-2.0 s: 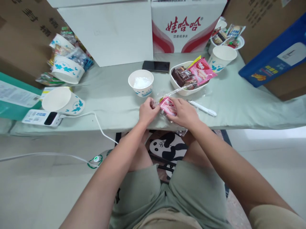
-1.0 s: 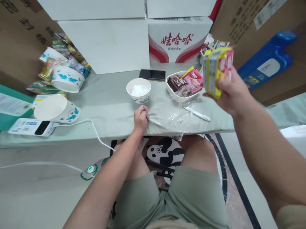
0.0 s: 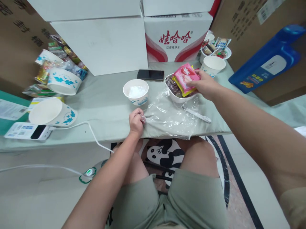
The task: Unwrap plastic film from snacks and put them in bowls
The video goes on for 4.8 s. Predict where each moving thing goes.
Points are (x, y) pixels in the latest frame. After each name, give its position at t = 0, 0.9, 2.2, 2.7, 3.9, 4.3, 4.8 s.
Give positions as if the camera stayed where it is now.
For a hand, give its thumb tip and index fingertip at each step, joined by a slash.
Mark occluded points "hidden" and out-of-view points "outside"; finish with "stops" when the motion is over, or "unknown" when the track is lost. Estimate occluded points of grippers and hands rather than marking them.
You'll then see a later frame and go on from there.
clear plastic film: (171, 116) (170, 111) (171, 143) (185, 147) (173, 153) (164, 127) (167, 126)
left hand: (143, 119)/(142, 118) (146, 120)/(145, 122) (161, 203)/(159, 155) (174, 164)/(176, 165) (148, 153)/(145, 158) (148, 93)/(149, 97) unknown
right hand: (184, 84)/(188, 72) (192, 109)/(182, 95) (198, 139)/(190, 140) (199, 137)/(188, 137) (200, 143)/(195, 142) (198, 94)/(195, 108) (232, 151)/(210, 137)

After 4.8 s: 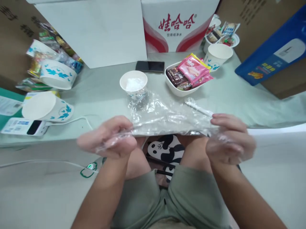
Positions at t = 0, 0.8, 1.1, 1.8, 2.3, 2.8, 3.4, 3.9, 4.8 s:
clear plastic film: (166, 121) (163, 122) (163, 121) (169, 128) (165, 142) (164, 151) (169, 147) (182, 152) (145, 111)
right hand: (240, 149)/(214, 133) (189, 113)/(192, 109) (171, 135)/(167, 124) (180, 136)/(179, 122) (165, 151)/(162, 143) (181, 144)/(182, 127) (180, 140)/(183, 130) (189, 145)/(190, 143) (141, 116)/(146, 109)

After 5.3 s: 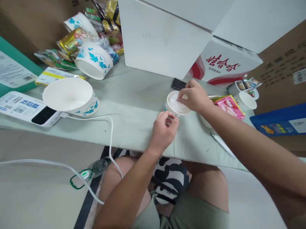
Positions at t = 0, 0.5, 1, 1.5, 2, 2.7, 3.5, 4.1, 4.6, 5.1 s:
blue snack packets: hidden hidden hidden hidden (125, 64) (201, 155) (203, 144) (202, 138) (197, 141) (192, 142)
clear plastic film: hidden hidden hidden hidden (120, 64) (203, 153) (202, 140) (206, 139) (192, 142) (185, 137)
left hand: (177, 118)/(175, 122) (157, 111)/(159, 117) (141, 114)/(144, 121) (142, 113)/(144, 119) (148, 113)/(149, 119) (202, 155)/(203, 147) (187, 127)/(184, 128) (179, 123)/(177, 126) (187, 126)/(184, 133) (183, 114)/(180, 125)
right hand: (179, 98)/(179, 97) (175, 99)/(173, 101) (121, 68)/(111, 55) (111, 69)/(105, 65) (129, 55)/(120, 52) (203, 158)/(209, 150) (229, 144)/(226, 141) (237, 151)/(237, 147) (203, 145)/(197, 136) (196, 140)/(190, 139)

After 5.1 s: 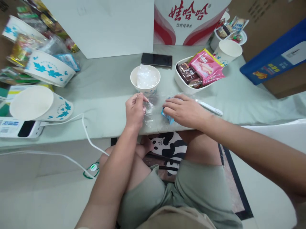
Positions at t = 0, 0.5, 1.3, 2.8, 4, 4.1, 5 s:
blue snack packets: (167, 114) (186, 107) (186, 113) (198, 70) (199, 69) (200, 68) (200, 71)
clear plastic film: (157, 112) (167, 108) (167, 112) (170, 109) (175, 112) (174, 111) (169, 114)
left hand: (144, 89)/(147, 101) (143, 89)/(146, 101) (144, 90)/(145, 102) (143, 94)/(144, 103) (146, 95)/(147, 104) (145, 95)/(147, 104) (143, 96)/(145, 104)
right hand: (170, 111)/(166, 113) (193, 114)/(181, 113) (188, 122)/(180, 106) (199, 64)/(201, 58) (203, 67)/(201, 68) (201, 68)/(200, 68) (193, 138)/(190, 137)

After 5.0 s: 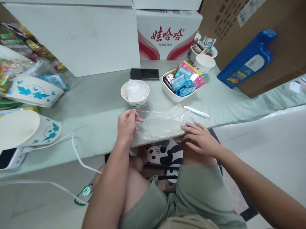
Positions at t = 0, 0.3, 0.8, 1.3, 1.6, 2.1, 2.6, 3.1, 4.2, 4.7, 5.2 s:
clear plastic film: (162, 123) (162, 127) (172, 125) (170, 127) (176, 130) (176, 135) (174, 131) (151, 145) (173, 141) (164, 131) (172, 132)
left hand: (135, 110)/(137, 116) (143, 113)/(143, 120) (147, 120)/(142, 112) (143, 111)/(137, 113) (152, 126)/(148, 123) (140, 118)/(140, 119) (151, 125)/(148, 112) (147, 138)/(152, 114) (161, 133)/(161, 125) (159, 127)/(159, 124) (158, 134)/(156, 128)
right hand: (187, 143)/(184, 142) (182, 119)/(178, 113) (209, 105)/(207, 98) (197, 120)/(201, 114) (199, 119)/(201, 120) (205, 129)/(207, 132) (199, 137)/(204, 125) (161, 143)/(159, 138) (184, 132)/(182, 127) (171, 129)/(175, 125) (183, 128)/(186, 127)

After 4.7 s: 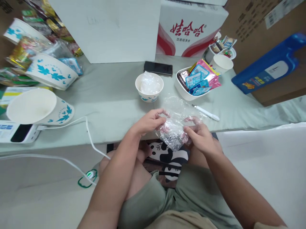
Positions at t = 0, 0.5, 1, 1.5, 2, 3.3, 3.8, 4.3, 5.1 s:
clear plastic film: (175, 126) (183, 129) (180, 121) (153, 79) (144, 84) (150, 76) stops
white paper bowl with blue leaves: (221, 64) (221, 64) (221, 64) (221, 64) (221, 64) (225, 67) (246, 93) stops
white square plastic bowl: (194, 87) (194, 87) (194, 87) (194, 87) (194, 87) (204, 80) (206, 80) (229, 68) (224, 54)
left hand: (170, 121)/(170, 118) (170, 128)/(168, 122) (180, 118)/(177, 115) (137, 103)/(134, 99) (135, 100)/(136, 100) (193, 98)/(188, 89) (192, 93)/(191, 88) (210, 80)/(210, 75) (209, 67)/(209, 56)
right hand: (183, 125)/(186, 122) (194, 126)/(196, 126) (179, 120)/(179, 119) (154, 80)/(156, 70) (141, 88)/(142, 90) (223, 76)/(221, 75) (246, 109)/(253, 103) (210, 83)/(213, 75) (209, 69)/(212, 62)

